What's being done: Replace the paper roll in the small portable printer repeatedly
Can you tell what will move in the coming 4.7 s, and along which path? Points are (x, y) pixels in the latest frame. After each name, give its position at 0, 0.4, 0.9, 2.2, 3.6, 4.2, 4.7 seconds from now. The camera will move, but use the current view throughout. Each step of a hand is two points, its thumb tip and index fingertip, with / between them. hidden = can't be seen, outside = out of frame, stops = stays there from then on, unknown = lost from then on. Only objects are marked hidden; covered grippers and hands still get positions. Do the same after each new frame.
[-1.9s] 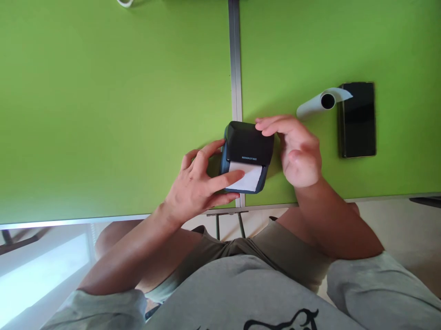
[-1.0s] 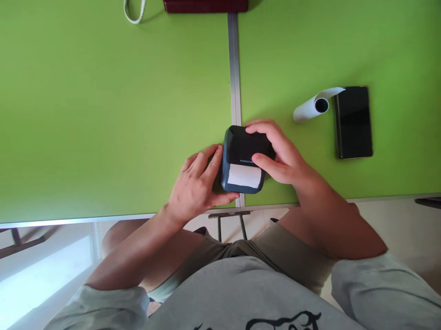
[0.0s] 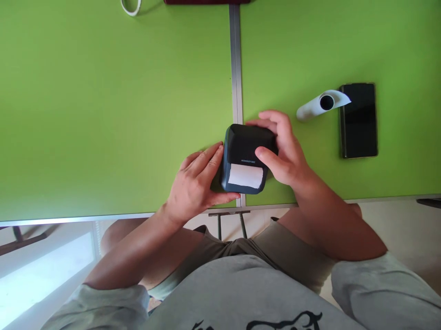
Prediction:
white paper roll with narrow core: hidden hidden hidden (248, 154) (287, 123) (284, 125) (285, 126)
left hand: (241, 201)/(229, 146) (240, 204)/(229, 146) (240, 203)/(227, 146) (240, 200)/(237, 160) (242, 201)/(234, 164) stops
right hand: (251, 155)/(254, 120) (248, 161)/(250, 115) (245, 179)/(249, 121) (248, 156)/(241, 145) (273, 131)/(279, 107) (270, 136)/(281, 105) (308, 117)/(333, 95)

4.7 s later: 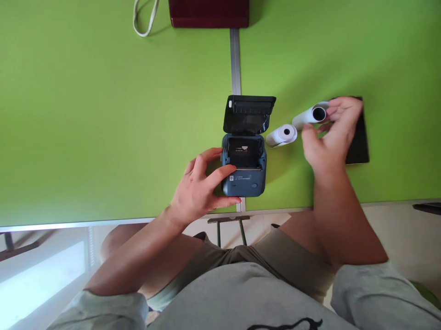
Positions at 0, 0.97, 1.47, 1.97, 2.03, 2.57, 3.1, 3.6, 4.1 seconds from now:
white paper roll with wide black core: (311, 116) (305, 116) (312, 115) (349, 127) (283, 149) (240, 151) (242, 162) (245, 166) hidden
left hand: (241, 203)/(234, 167) (240, 202)/(233, 166) (241, 203)/(233, 167) (241, 203)/(234, 166) (241, 203)/(234, 166) (241, 203)/(231, 163) (241, 202)/(242, 166) (236, 202)/(245, 177) (237, 201)/(243, 172)
right hand: (303, 125)/(325, 106) (296, 123)/(305, 104) (294, 128)/(303, 102) (290, 138)/(288, 128) (277, 144)/(276, 137) (249, 153)/(249, 161) (250, 185)/(248, 178) (267, 150)/(280, 107) (259, 155)/(277, 182)

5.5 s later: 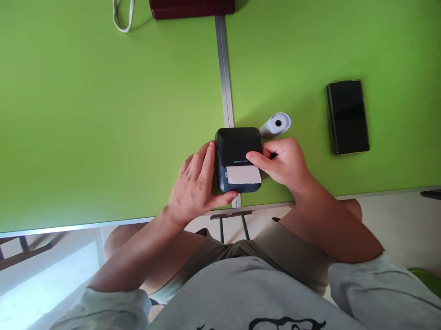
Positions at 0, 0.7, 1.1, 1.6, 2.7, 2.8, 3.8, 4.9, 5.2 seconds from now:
white paper roll with wide black core: hidden hidden hidden (240, 163) (242, 155) (242, 155) (347, 95) (306, 101) (306, 101)
left hand: (239, 201)/(217, 142) (236, 200)/(219, 148) (239, 200)/(211, 143) (232, 189)/(220, 148) (239, 197)/(231, 158) (240, 199)/(231, 158) (238, 196)/(236, 164) (240, 205)/(233, 173) (241, 203)/(232, 169)
right hand: (240, 154)/(272, 166) (249, 159)/(271, 169) (245, 167)/(267, 164) (256, 139)/(261, 144) (246, 153)/(243, 151) (247, 154)/(242, 150) (343, 99)/(327, 97) (300, 136)/(317, 97) (262, 132)/(265, 110)

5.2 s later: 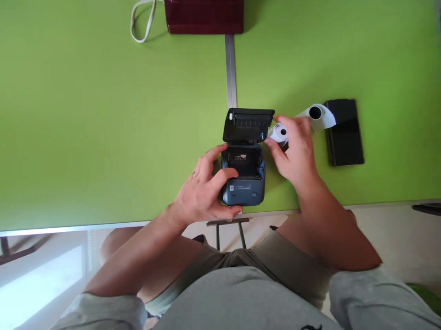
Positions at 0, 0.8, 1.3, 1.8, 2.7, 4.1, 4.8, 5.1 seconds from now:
white paper roll with narrow core: (279, 135) (253, 153) (243, 159) (244, 167) (247, 170) hidden hidden hidden
left hand: (243, 209)/(236, 175) (242, 208)/(237, 177) (243, 208)/(237, 178) (242, 208)/(244, 172) (237, 208)/(246, 194) (241, 205)/(243, 160) (241, 208)/(241, 159) (243, 210)/(227, 149)
right hand: (265, 142)/(270, 121) (246, 161)/(255, 159) (250, 155)/(251, 163) (242, 182)/(246, 183) (270, 154)/(280, 118) (249, 167)/(244, 147) (247, 169)/(239, 152) (251, 165)/(242, 147)

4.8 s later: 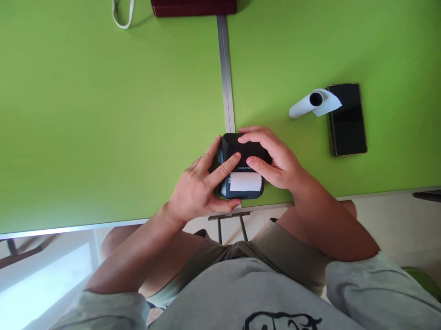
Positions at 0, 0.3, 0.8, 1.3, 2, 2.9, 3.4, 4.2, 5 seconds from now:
white paper roll with narrow core: hidden hidden hidden hidden hidden (246, 161) (247, 156) (362, 105) (285, 120)
left hand: (239, 202)/(237, 152) (242, 204)/(222, 142) (242, 208)/(222, 148) (242, 202)/(224, 150) (245, 205)/(223, 149) (243, 202)/(229, 173) (244, 204)/(229, 171) stops
right hand: (244, 162)/(236, 144) (247, 157)/(238, 139) (247, 157)/(239, 139) (245, 164)/(238, 137) (246, 177)/(242, 139) (260, 141)/(257, 134) (251, 146)/(248, 147) (362, 109)/(320, 104) (270, 128)/(276, 116)

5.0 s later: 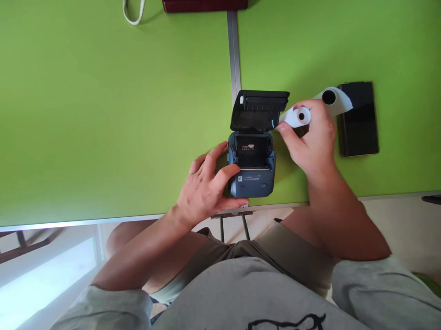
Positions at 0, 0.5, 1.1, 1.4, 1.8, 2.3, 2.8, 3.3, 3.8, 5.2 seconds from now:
white paper roll with wide black core: (327, 99) (327, 99) (327, 99) (320, 101) (317, 102) (324, 97) (255, 149) (245, 150) (252, 160) (255, 164)
left hand: (250, 204)/(239, 167) (250, 204)/(239, 167) (250, 204)/(238, 168) (250, 203)/(238, 168) (250, 203)/(238, 168) (250, 203)/(238, 168) (249, 202)/(238, 168) (251, 204)/(238, 168) (247, 202)/(250, 167) (245, 200)/(251, 179)
right hand: (278, 126)/(285, 114) (277, 129)/(278, 107) (332, 115)/(341, 78) (299, 116)/(318, 88) (305, 114)/(318, 90) (311, 105)/(331, 74) (254, 154)/(257, 149) (256, 150)/(253, 158) (273, 177)/(260, 172) (288, 147)/(294, 119)

